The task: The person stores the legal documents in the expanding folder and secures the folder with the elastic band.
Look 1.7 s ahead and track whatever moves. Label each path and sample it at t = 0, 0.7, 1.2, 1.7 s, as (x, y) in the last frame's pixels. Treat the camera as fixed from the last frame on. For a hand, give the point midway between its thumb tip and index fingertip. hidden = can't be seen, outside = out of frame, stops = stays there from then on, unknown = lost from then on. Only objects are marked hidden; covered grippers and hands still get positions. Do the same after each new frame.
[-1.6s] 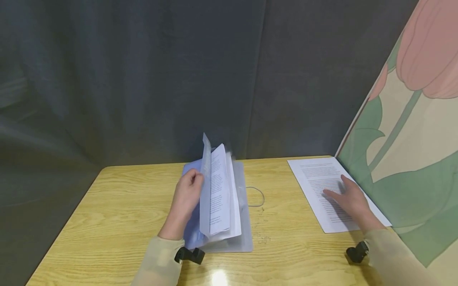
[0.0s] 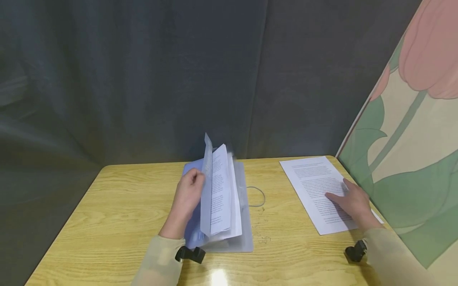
printed white paper document: (329, 193) (328, 194) (323, 194) (316, 196)

